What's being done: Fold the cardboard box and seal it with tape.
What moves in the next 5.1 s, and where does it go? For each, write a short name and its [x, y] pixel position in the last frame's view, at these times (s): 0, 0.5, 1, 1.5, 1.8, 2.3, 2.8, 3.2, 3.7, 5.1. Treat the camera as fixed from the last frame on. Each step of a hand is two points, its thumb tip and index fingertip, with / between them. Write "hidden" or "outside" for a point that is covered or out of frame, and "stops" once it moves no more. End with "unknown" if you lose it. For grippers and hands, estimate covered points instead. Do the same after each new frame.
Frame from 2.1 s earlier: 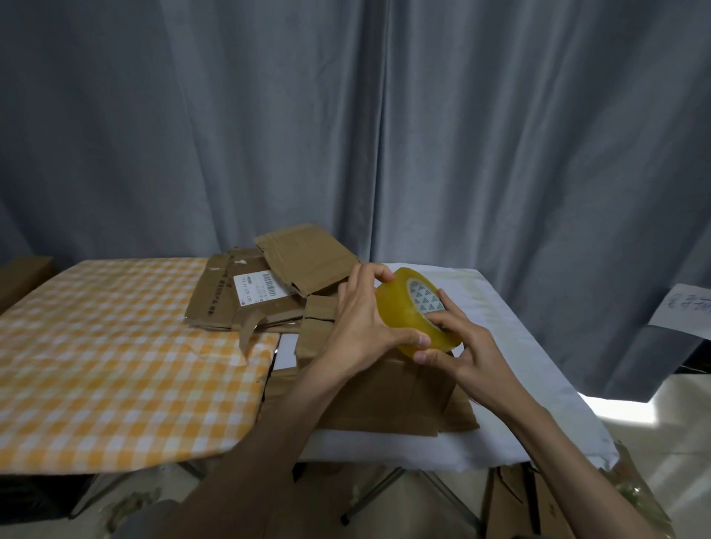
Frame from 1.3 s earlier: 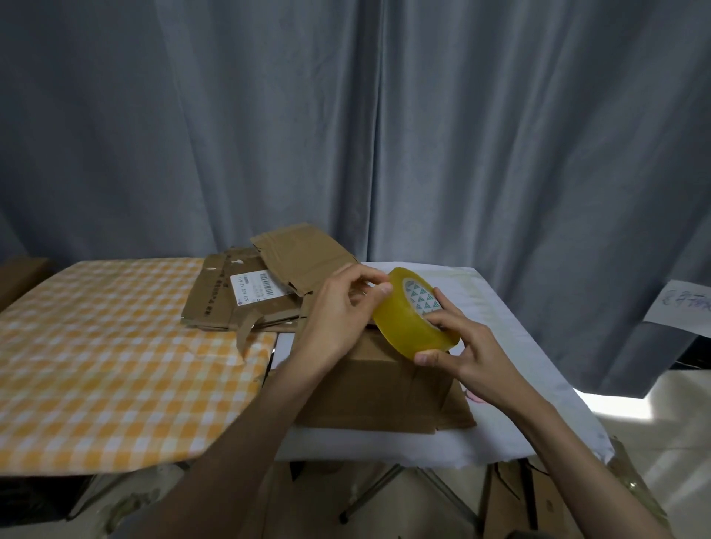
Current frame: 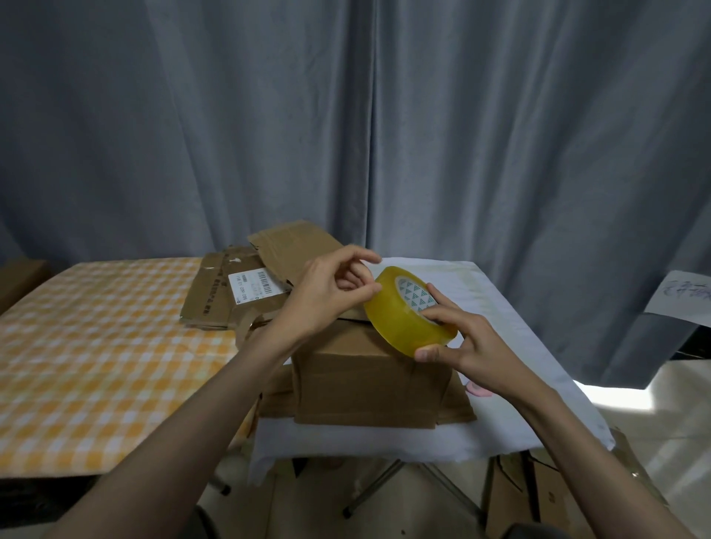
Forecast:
yellow packing tape roll: [410, 312] [409, 309] [410, 304] [407, 300] [404, 294] [405, 270] [393, 288] [393, 293] [392, 295] [391, 283]
left hand: [376, 288]/[379, 271] [376, 275]/[376, 276] [371, 271]/[372, 274] [365, 264]/[365, 270] [364, 263]/[359, 264] [308, 249]/[300, 246] [287, 307]/[282, 300] [290, 307]/[290, 304] [294, 313]/[295, 310] [343, 355]/[312, 291]
right hand: [413, 354]/[408, 317] [411, 345]/[409, 308] [416, 336]/[409, 303] [418, 321]/[415, 290] [407, 308]/[404, 285] [402, 287]/[406, 247] [407, 303]/[389, 257] [408, 308]/[405, 278] [401, 310]/[400, 276] [405, 279]/[411, 256]

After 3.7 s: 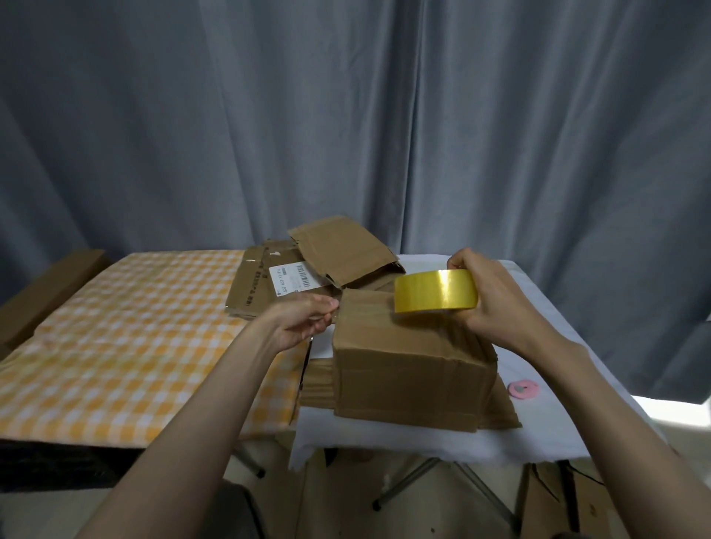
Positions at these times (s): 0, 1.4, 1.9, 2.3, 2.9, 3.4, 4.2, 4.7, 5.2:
yellow packing tape roll: [435, 292] [435, 280] [470, 298] [465, 296] [534, 334] [519, 346] [496, 347] [499, 354] [499, 358]
small pink box cutter: [523, 389] [523, 389] [523, 389] [523, 389] [523, 389] [523, 389] [523, 389] [538, 390] [563, 343]
left hand: [337, 306]/[339, 304] [388, 350]/[356, 286] [388, 352]/[368, 296] [430, 369]/[407, 297] [421, 361]/[404, 299] [427, 356]/[426, 297] [465, 362]/[455, 301] [486, 358]/[470, 300] [503, 327]/[491, 313]
right hand: [446, 307]/[448, 273] [451, 276]/[459, 253] [492, 281]/[471, 249] [478, 298]/[481, 258] [569, 340]/[547, 299] [549, 349]/[531, 315] [529, 350]/[512, 321] [526, 388]/[540, 385] [551, 335]/[558, 337]

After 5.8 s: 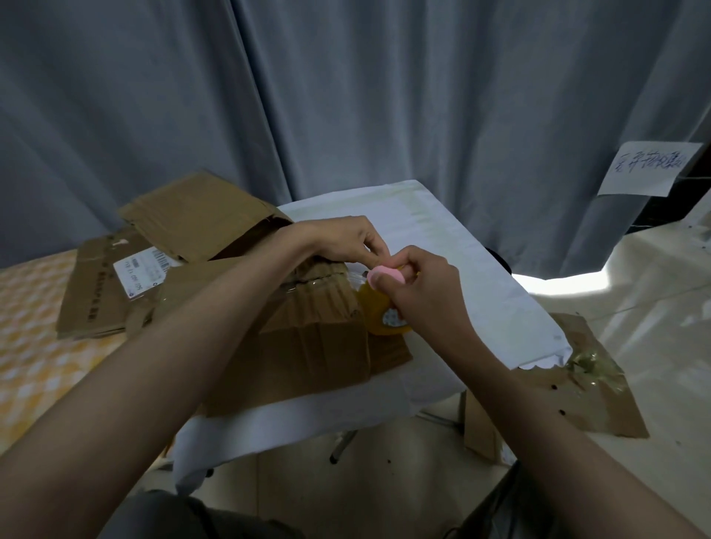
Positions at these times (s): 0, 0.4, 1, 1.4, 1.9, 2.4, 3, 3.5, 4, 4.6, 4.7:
yellow packing tape roll: [384, 306] [396, 298] [398, 297] [396, 292] [404, 282] [422, 260] [421, 271] [420, 273] [421, 264] stops
small pink box cutter: [386, 277] [440, 298] [446, 304] [450, 307] [455, 310] hidden hidden hidden hidden hidden hidden
left hand: [386, 268]/[390, 271] [387, 273]/[391, 270] [388, 274]/[392, 268] [353, 282]/[352, 283] [355, 266]/[357, 280] [409, 246]/[388, 250] [402, 259]/[393, 242] [416, 247]/[399, 239] [417, 239]/[399, 229] stops
right hand: [375, 270]/[386, 271] [429, 305]/[429, 304] [415, 305]/[404, 258] [414, 296]/[396, 258] [430, 284]/[422, 258] [411, 295]/[433, 273] [404, 305]/[428, 284] [394, 318]/[425, 287] [394, 310]/[426, 274] [397, 303]/[430, 275] [396, 304]/[431, 275]

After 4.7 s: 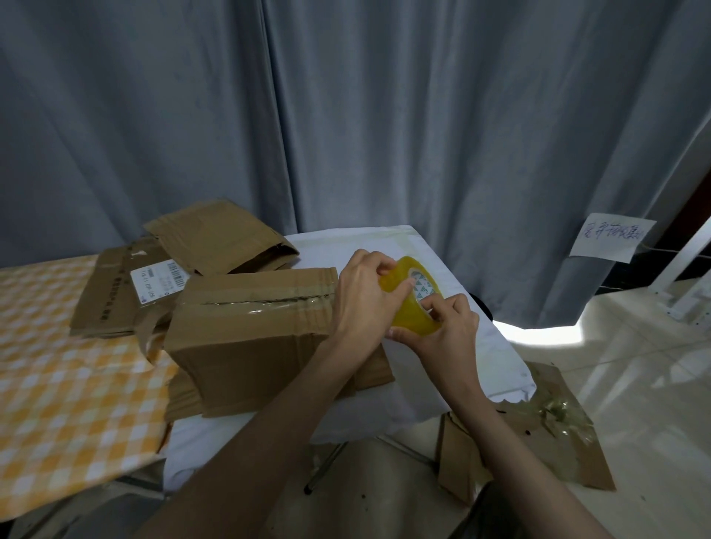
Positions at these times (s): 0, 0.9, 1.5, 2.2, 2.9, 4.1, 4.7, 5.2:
left hand: [409, 274]/[395, 263] [408, 274]/[397, 265] [396, 270]/[394, 259] [396, 277]/[395, 278] [388, 277]/[393, 270] [370, 274]/[375, 277] [380, 288]/[375, 283] [394, 269]/[392, 250]
right hand: [386, 327]/[417, 306] [383, 325]/[413, 305] [394, 315]/[427, 308] [391, 317]/[424, 317] [386, 319]/[419, 314] [384, 328]/[416, 303] [384, 335]/[416, 310] [384, 318]/[423, 313]

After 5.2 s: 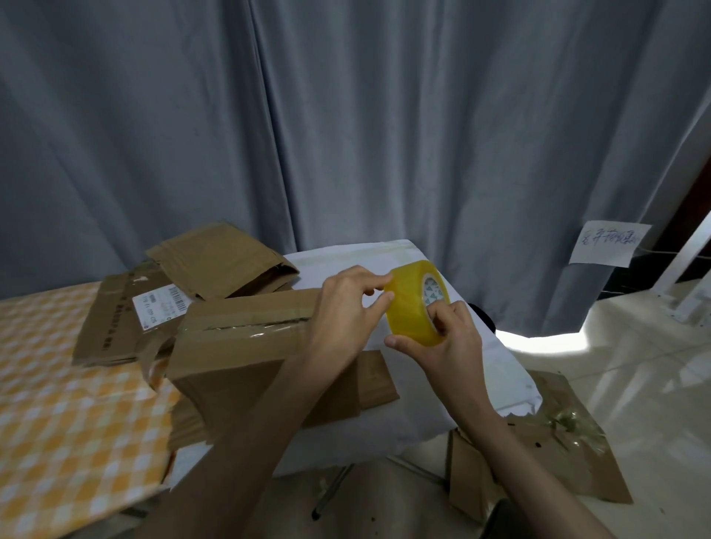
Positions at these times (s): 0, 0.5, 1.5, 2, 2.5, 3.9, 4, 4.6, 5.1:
yellow packing tape roll: [417, 303] [419, 304] [416, 310] [409, 313] [402, 313] [362, 414] [364, 413] [377, 384] [373, 383]
brown cardboard box: [262, 361] [262, 361] [262, 361] [262, 361] [262, 361] [262, 361] [262, 361] [281, 351] [274, 359]
left hand: [392, 287]/[390, 269] [388, 283]/[387, 279] [380, 288]/[380, 287] [368, 300]/[369, 302] [379, 291]/[371, 293] [337, 285]/[327, 283] [335, 287]/[325, 286] [318, 282]/[308, 277] [348, 304]/[326, 274]
right hand: [385, 336]/[424, 330] [390, 334]/[420, 329] [384, 346]/[417, 324] [377, 353]/[409, 325] [379, 339]/[414, 330] [347, 374]/[343, 389] [349, 373]/[342, 392] [363, 352]/[356, 373] [361, 348]/[355, 369]

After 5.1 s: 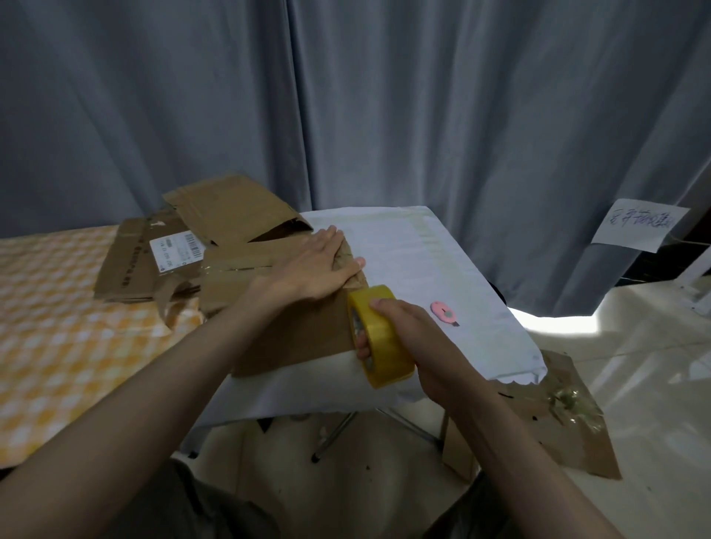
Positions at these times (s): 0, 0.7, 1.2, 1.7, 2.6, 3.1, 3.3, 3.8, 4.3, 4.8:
yellow packing tape roll: [380, 336] [366, 346] [366, 348] [366, 348] [368, 351] [368, 350] [368, 350] [368, 352] stops
small pink box cutter: [443, 312] [443, 312] [440, 310] [369, 269] [370, 295] [381, 293] [385, 293] [424, 317] hidden hidden
brown cardboard box: [284, 303] [288, 294] [289, 291] [283, 289] stops
left hand: [361, 258]/[341, 228] [355, 249]/[340, 221] [346, 243]/[347, 235] [323, 247]/[327, 239] [375, 333]/[345, 352] [378, 334]/[347, 311] [384, 336]/[355, 307] [356, 311]/[352, 311] [354, 309]/[351, 312] [360, 312]/[358, 313]
right hand: [372, 299]/[363, 320] [376, 304]/[363, 322] [442, 306]/[442, 305] [362, 271]/[359, 258] [365, 301]/[353, 290] [377, 304]/[364, 294] [381, 305]/[372, 297] [423, 320]/[419, 316] [375, 312]/[372, 313] [373, 323]/[383, 301]

